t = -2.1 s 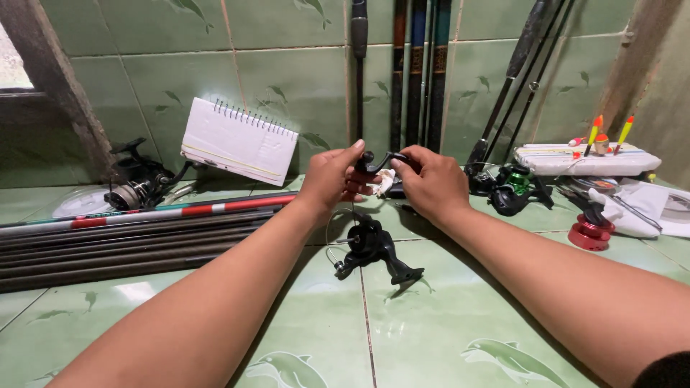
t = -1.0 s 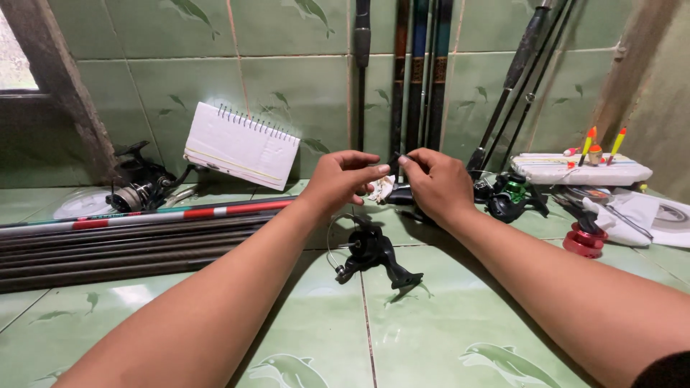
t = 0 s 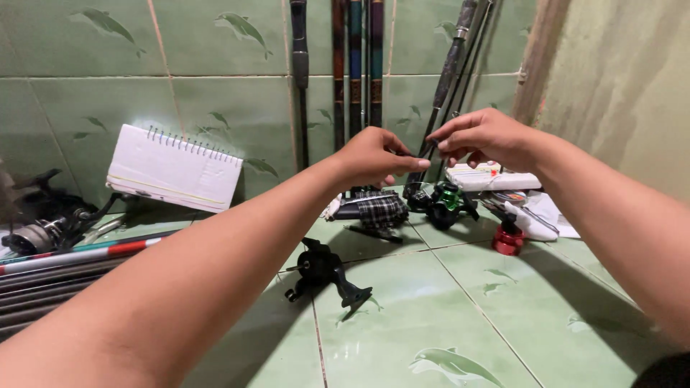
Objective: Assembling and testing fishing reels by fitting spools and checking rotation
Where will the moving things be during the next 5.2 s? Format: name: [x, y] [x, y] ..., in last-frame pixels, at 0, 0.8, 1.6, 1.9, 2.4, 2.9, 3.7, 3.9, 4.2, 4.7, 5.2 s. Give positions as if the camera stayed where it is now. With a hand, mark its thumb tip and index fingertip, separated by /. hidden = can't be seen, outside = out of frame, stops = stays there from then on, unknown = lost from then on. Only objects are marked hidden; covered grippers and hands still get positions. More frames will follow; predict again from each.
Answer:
black spinning reel body: [322, 269] [322, 269] [322, 269] [322, 269] [322, 269] [294, 274] [304, 208] [297, 212] [287, 214] [282, 212] [281, 214]
black reel crank handle: [424, 154] [487, 242] [467, 250] stops
left hand: [421, 167]/[407, 157] [495, 230]/[475, 243] [478, 209]/[454, 224] [413, 197]/[399, 209] [288, 240]/[286, 238] [280, 261]/[283, 257] [293, 183]/[310, 202] [277, 196]/[296, 207] [271, 195]/[286, 211] [260, 192]/[278, 207] [259, 195]/[277, 208]
right hand: [442, 147]/[436, 139] [498, 223]/[494, 221] [491, 212]/[484, 209] [443, 192]/[431, 188] [335, 240]/[335, 237] [318, 282]/[318, 266] [299, 212]/[312, 205] [299, 218]/[308, 207] [303, 218]/[316, 185] [302, 219]/[314, 198] [323, 216]/[312, 192]

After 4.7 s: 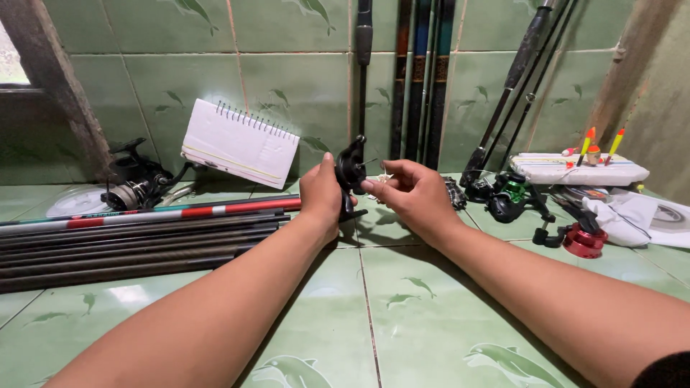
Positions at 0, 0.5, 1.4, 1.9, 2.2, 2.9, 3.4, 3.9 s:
small metal wrench: hidden hidden hidden hidden hidden [397, 188] [379, 176] [366, 179]
left hand: [326, 155]/[342, 171] [325, 158]/[341, 172] [321, 144]/[347, 165] [323, 150]/[338, 170] [328, 146]/[339, 169] [336, 148]/[346, 172] [330, 154]/[341, 175] [350, 148]/[354, 170]
right hand: [369, 185]/[382, 163] [391, 182]/[381, 157] [361, 195]/[356, 187] [423, 161]/[418, 166] [414, 184]/[412, 182] [410, 192]/[413, 186] [375, 178]/[377, 170] [374, 184]/[367, 175]

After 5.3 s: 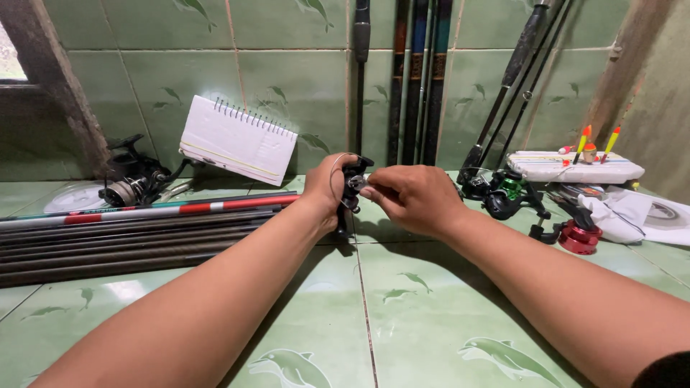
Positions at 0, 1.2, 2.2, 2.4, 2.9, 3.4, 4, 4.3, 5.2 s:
black spinning reel body: [350, 184] [348, 184] [335, 181] [330, 180] [348, 186] [350, 184] [339, 183] [351, 181] [340, 185]
small metal wrench: [363, 185] [357, 187] [343, 187] [347, 182] [356, 187] [356, 189] [355, 180] [359, 180] [347, 188]
left hand: [356, 155]/[352, 169] [343, 153]/[349, 166] [318, 155]/[327, 164] [314, 155]/[330, 167] [352, 162]/[350, 178] [351, 161]/[351, 173] [325, 159]/[339, 172] [348, 155]/[351, 171] [324, 155]/[332, 167]
right hand: [370, 188]/[373, 191] [360, 194]/[360, 202] [347, 194]/[342, 207] [352, 190]/[352, 203] [364, 189]/[369, 197] [360, 195]/[367, 207] [360, 185]/[361, 202] [364, 186]/[371, 198] [352, 192]/[351, 213]

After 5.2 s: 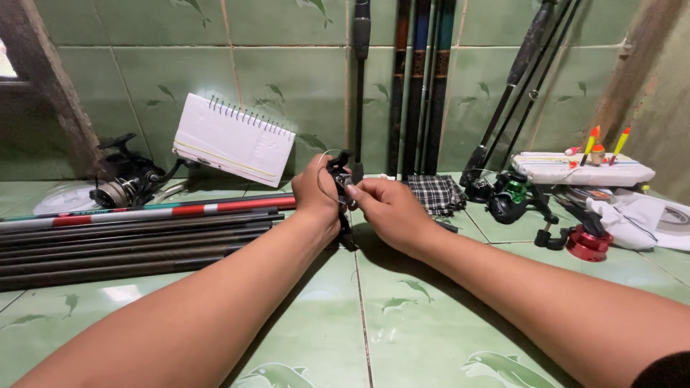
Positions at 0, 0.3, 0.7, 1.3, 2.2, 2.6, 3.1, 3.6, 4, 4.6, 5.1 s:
black spinning reel body: [341, 182] [349, 181] [357, 181] [345, 178] [363, 182] [347, 180] [361, 179] [362, 179] [351, 177] [366, 183] [351, 177]
small metal wrench: [348, 185] [359, 185] [364, 184] [360, 181] [370, 187] [352, 185] [371, 183] [367, 185] [360, 183] [375, 188] [358, 181]
left hand: [325, 152]/[333, 164] [345, 153]/[352, 168] [353, 154]/[357, 167] [332, 151]/[341, 165] [364, 164]/[360, 177] [332, 150]/[344, 162] [360, 151]/[362, 167] [360, 154]/[364, 168] [339, 145]/[349, 160] [371, 162]/[369, 174] [343, 146]/[355, 166]
right hand: [352, 189]/[351, 211] [365, 190]/[370, 204] [368, 191]/[372, 204] [368, 186]/[367, 204] [376, 194]/[377, 207] [351, 190]/[354, 217] [375, 190]/[380, 206] [369, 188]/[374, 215] [360, 185]/[364, 213] [380, 197]/[382, 207] [359, 186]/[361, 214]

